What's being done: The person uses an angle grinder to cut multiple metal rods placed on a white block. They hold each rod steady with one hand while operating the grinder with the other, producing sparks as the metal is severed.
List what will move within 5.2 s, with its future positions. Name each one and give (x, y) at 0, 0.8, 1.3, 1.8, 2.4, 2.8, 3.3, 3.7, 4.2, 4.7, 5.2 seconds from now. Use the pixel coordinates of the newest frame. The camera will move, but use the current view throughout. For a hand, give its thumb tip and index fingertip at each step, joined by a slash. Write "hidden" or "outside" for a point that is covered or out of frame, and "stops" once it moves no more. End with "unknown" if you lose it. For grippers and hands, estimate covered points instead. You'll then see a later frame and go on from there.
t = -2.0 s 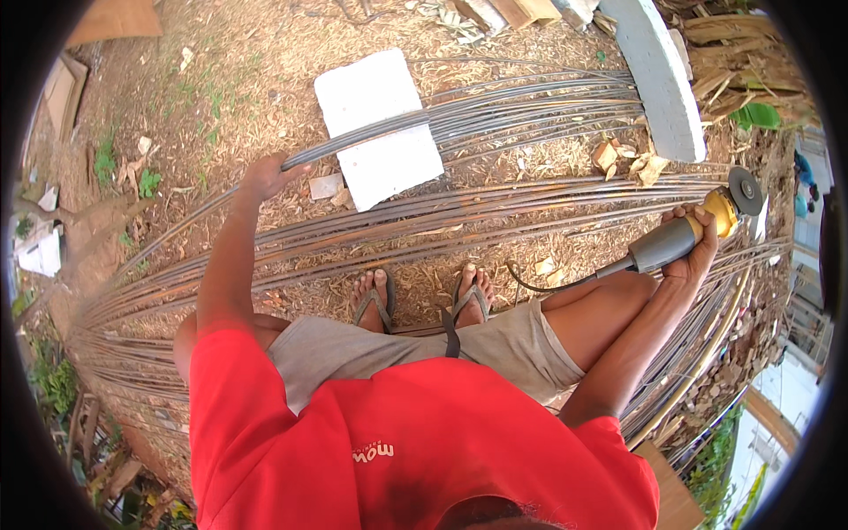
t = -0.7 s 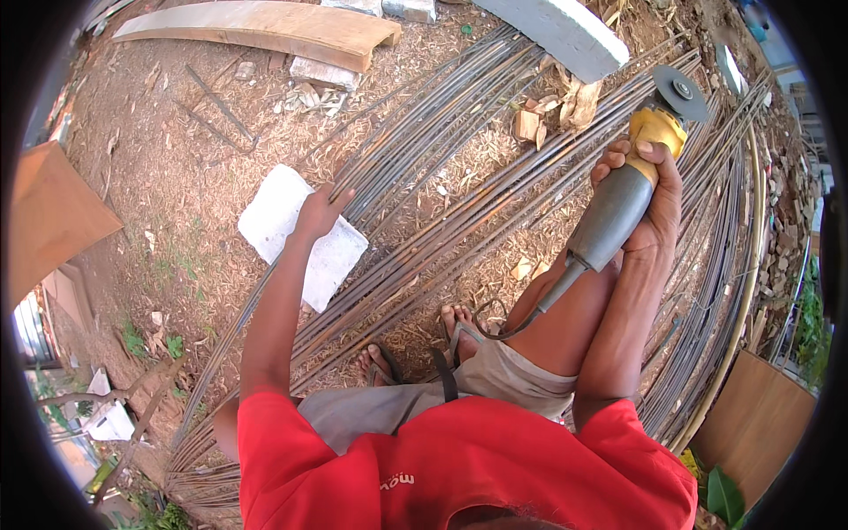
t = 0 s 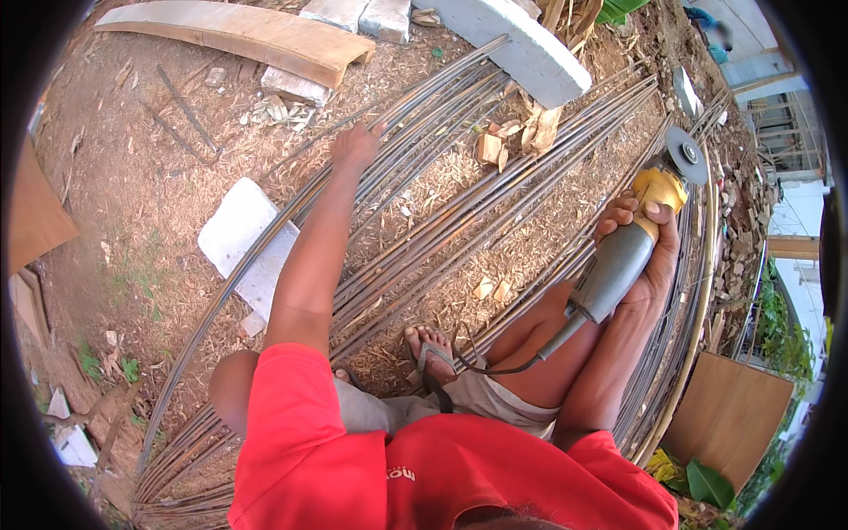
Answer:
yellow and grey angle grinder: (639, 232) (472, 174) (355, 229) (352, 221) (355, 216) (357, 198) (357, 201) (364, 200) (363, 201) (356, 204) (354, 209)
bundle of long metal rods: (307, 192) (252, 255) (236, 279) (231, 288) (225, 296) (214, 312) (211, 316) (215, 307) (215, 308) (217, 303) (220, 299)
left hand: (382, 126)/(360, 134) (261, 255)/(249, 249) (269, 252)/(258, 249) (269, 251)/(258, 249) stops
right hand: (650, 204)/(632, 195) (456, 192)/(457, 185) (348, 254)/(351, 232) (347, 248)/(352, 225) (347, 241)/(353, 218) (350, 224)/(353, 205) (351, 229)/(352, 204) (358, 227)/(363, 201) (356, 223)/(360, 202) (351, 228)/(355, 207) (348, 234)/(350, 212)

